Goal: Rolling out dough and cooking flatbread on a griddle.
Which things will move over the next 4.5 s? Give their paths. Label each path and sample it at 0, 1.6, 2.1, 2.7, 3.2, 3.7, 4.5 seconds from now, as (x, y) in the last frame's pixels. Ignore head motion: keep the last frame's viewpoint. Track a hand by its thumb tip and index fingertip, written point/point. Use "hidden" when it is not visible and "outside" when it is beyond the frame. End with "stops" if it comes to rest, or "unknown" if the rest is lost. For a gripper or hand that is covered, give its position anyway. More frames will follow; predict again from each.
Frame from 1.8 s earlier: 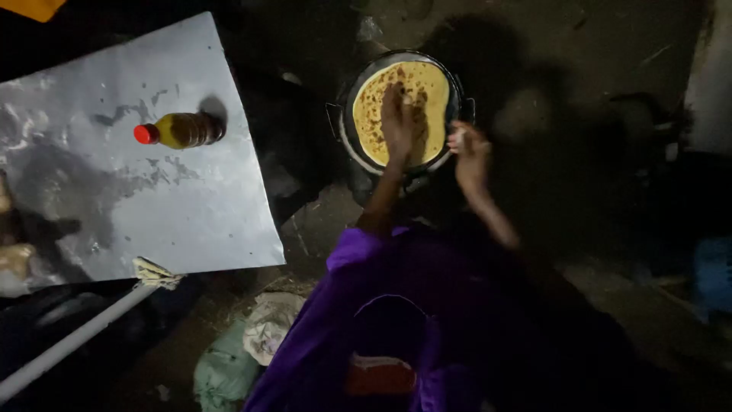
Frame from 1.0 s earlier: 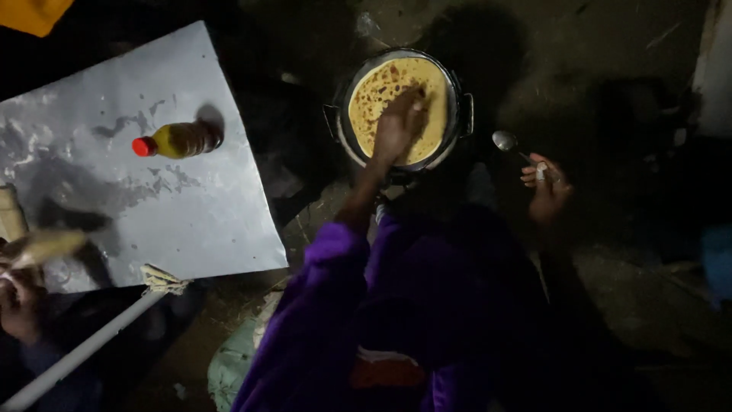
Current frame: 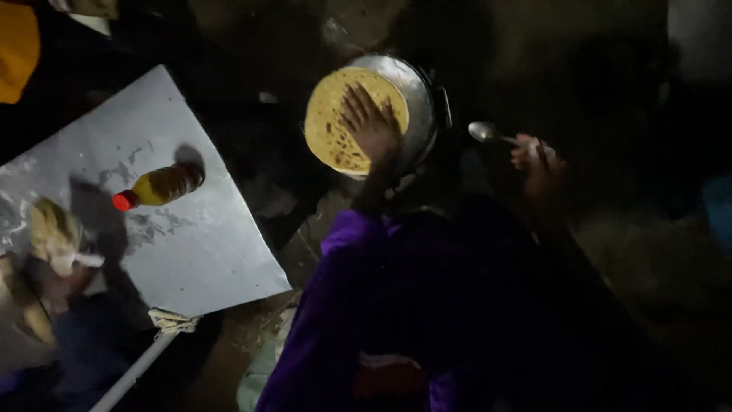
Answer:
right hand: (541, 146)/(529, 138) (330, 107)/(335, 102) (340, 110)/(337, 113) (347, 67)/(351, 69) outside/(521, 24) (451, 120)/(447, 115) (280, 138)/(269, 137)

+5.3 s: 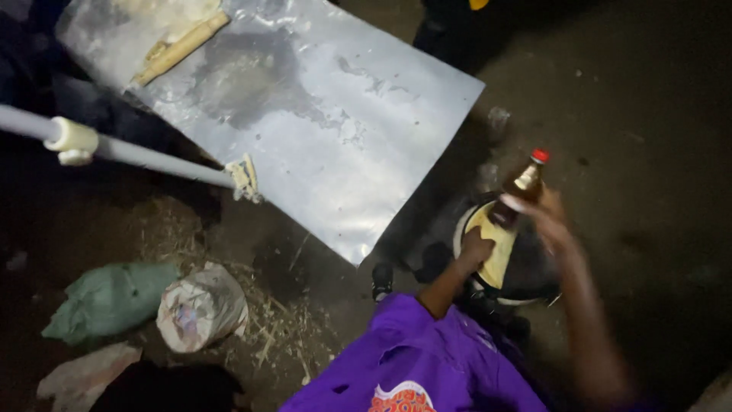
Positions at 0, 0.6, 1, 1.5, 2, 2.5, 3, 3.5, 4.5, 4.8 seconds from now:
brown-spotted round flatbread: (489, 244) (489, 232) (485, 231) (481, 231) (479, 231) (482, 228) (481, 228) (480, 230) (524, 235) (531, 253)
pale round flatbread: (494, 246) (492, 234) (488, 232) (483, 232) (481, 232) (483, 230) (483, 229) (482, 232) hidden hidden
metal spoon: hidden (692, 309) (722, 312) (686, 306) (658, 301) (635, 297) (641, 301) hidden hidden hidden
oil bottle with red cap: (520, 189) (586, 267) (602, 264) (594, 267) (589, 248) (557, 253) (558, 261) (557, 270) (601, 309) (609, 306)
left hand: (495, 239)/(488, 228) (480, 240)/(479, 228) (472, 238)/(474, 228) (467, 238)/(469, 228) (462, 236)/(462, 223) (466, 228)/(471, 215) (465, 226)/(467, 215) (464, 227)/(468, 217) (538, 265)/(556, 242) (545, 281)/(563, 253)
right hand: (504, 200)/(511, 180) (573, 290)/(614, 270) (587, 296)/(633, 264) (577, 289)/(616, 272) (574, 268)/(608, 261) (543, 274)/(569, 268) (539, 272)/(552, 264) (546, 287)/(577, 284) (570, 309)/(601, 309) (580, 306)/(616, 303)

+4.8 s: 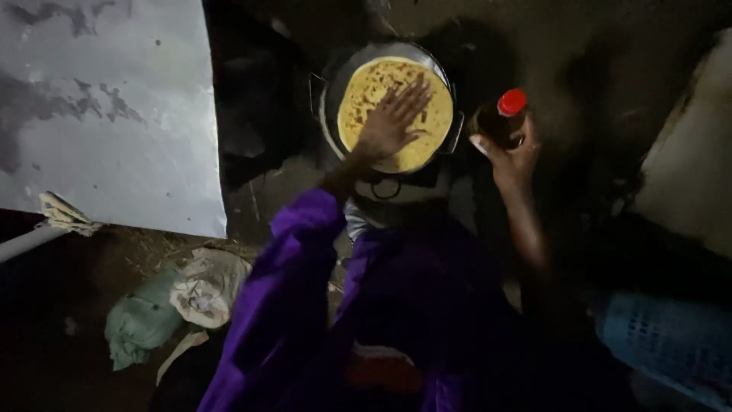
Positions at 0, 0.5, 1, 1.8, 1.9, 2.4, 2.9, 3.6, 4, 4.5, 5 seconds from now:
brown-spotted round flatbread: (395, 114) (380, 103) (376, 121) (376, 121) (376, 121) (366, 102) (359, 104) (367, 103) (373, 98) (362, 110) (375, 102)
oil bottle with red cap: (502, 122) (513, 114) (302, 76) (121, 33) stops
left hand: (428, 134)/(428, 94) (425, 101)/(401, 65) (329, 161)/(306, 145) (282, 194)/(276, 183) (300, 184)/(282, 172) (287, 199)/(289, 194) (280, 203)/(283, 199) (281, 196)/(281, 192) (277, 192)/(284, 188) (284, 191)/(292, 189) (287, 186)/(294, 181)
right hand: (477, 137)/(516, 109) (481, 137)/(513, 105) (299, 102)/(308, 39) (249, 93)/(255, 87) (291, 136)/(297, 130) (344, 92)/(353, 57) (353, 101)/(348, 66) (365, 106)/(353, 80) (375, 110)/(360, 82) (367, 95)/(373, 65) (377, 93)/(376, 63)

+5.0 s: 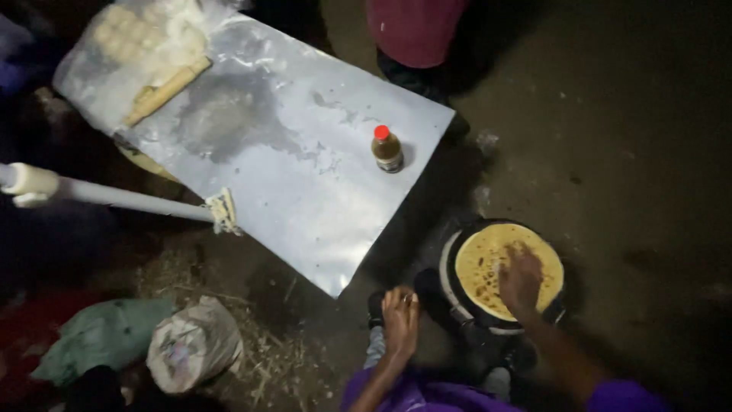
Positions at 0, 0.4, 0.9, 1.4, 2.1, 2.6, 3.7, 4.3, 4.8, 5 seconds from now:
brown-spotted round flatbread: (509, 271) (513, 276) (502, 274) (507, 273) (519, 271) (509, 265) (484, 256) (510, 274) (505, 271) (505, 271)
metal spoon: hidden hidden hidden hidden hidden (564, 363) (548, 343) (588, 369) (520, 312) (442, 278)
left hand: (416, 295)/(417, 294) (406, 292)/(407, 294) (415, 289)/(415, 291) (408, 283)/(407, 282) (488, 299)/(478, 279) (518, 301)/(536, 280) (459, 247)/(456, 248) (544, 299)/(547, 267) (513, 316)/(508, 330) (454, 298)/(461, 304)
right hand: (501, 265)/(509, 245) (503, 265)/(520, 243) (492, 277)/(486, 254) (483, 267)/(481, 246) (478, 319)/(478, 305) (577, 381)/(576, 375) (567, 363)/(557, 353) (600, 411)/(608, 402) (520, 340)/(517, 327) (469, 309)/(472, 295)

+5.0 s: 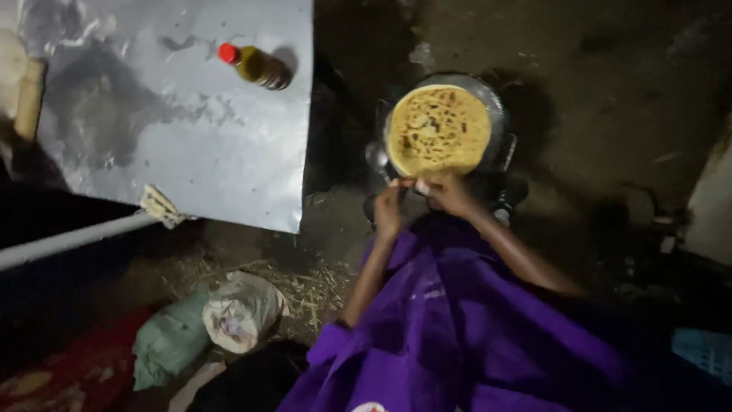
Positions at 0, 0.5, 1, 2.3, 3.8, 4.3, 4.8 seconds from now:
brown-spotted round flatbread: (439, 130) (439, 125) (447, 134) (463, 134) (443, 134) (446, 120) (447, 127)
metal spoon: (383, 169) (365, 211) (384, 199) (389, 199) (387, 187) (503, 155) (523, 111)
left hand: (400, 183)/(412, 184) (372, 216)/(386, 213) (393, 206)/(408, 206) (395, 208)/(410, 206) (394, 196)/(404, 196) (482, 156)/(479, 138) (485, 145)/(481, 108)
right hand: (424, 184)/(424, 169) (422, 141)/(415, 123) (416, 141)/(418, 113) (443, 138)/(457, 110) (427, 148)/(415, 126) (508, 190)/(503, 183) (542, 123)/(532, 116)

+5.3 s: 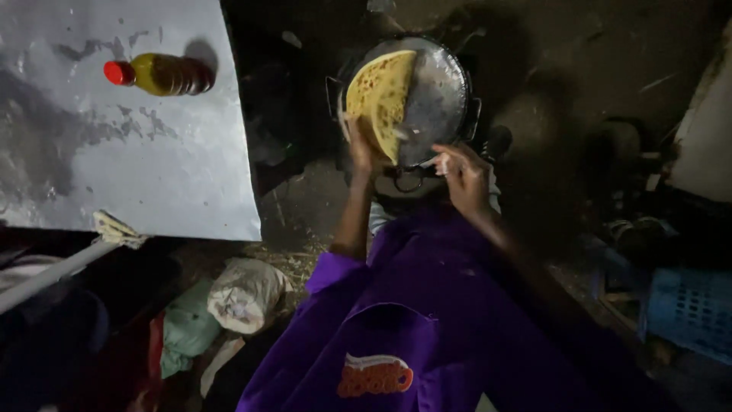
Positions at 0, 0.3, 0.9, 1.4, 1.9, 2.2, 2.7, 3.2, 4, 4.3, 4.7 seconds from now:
brown-spotted round flatbread: (375, 101) (393, 107) (391, 103) (370, 102) (379, 102) (343, 112) (287, 103) (403, 102) (398, 99) (387, 101) (386, 110)
pale round flatbread: (387, 103) (384, 103) (379, 102) (375, 102) (428, 102) (403, 101) (398, 100) hidden hidden hidden hidden
metal spoon: (417, 142) (473, 125) (478, 110) (435, 128) (458, 125) (459, 128) (460, 133) (462, 137) (480, 96) (470, 88) (416, 123)
left hand: (358, 113)/(377, 99) (384, 113)/(396, 101) (432, 109)/(420, 76) (342, 104)/(354, 106) (381, 107)/(383, 97) (328, 120)/(337, 111) (292, 128)/(286, 110) (407, 150)/(419, 127) (432, 90)/(410, 62) (417, 93)/(397, 65) (388, 98)/(389, 93)
right hand: (449, 153)/(439, 143) (496, 137)/(487, 129) (507, 119)/(496, 114) (459, 142)/(449, 134) (470, 121)/(463, 124) (434, 99)/(443, 112) (443, 147)/(456, 145) (467, 144)/(464, 159) (504, 109)/(499, 100) (502, 102)/(492, 97) (437, 132)/(426, 120)

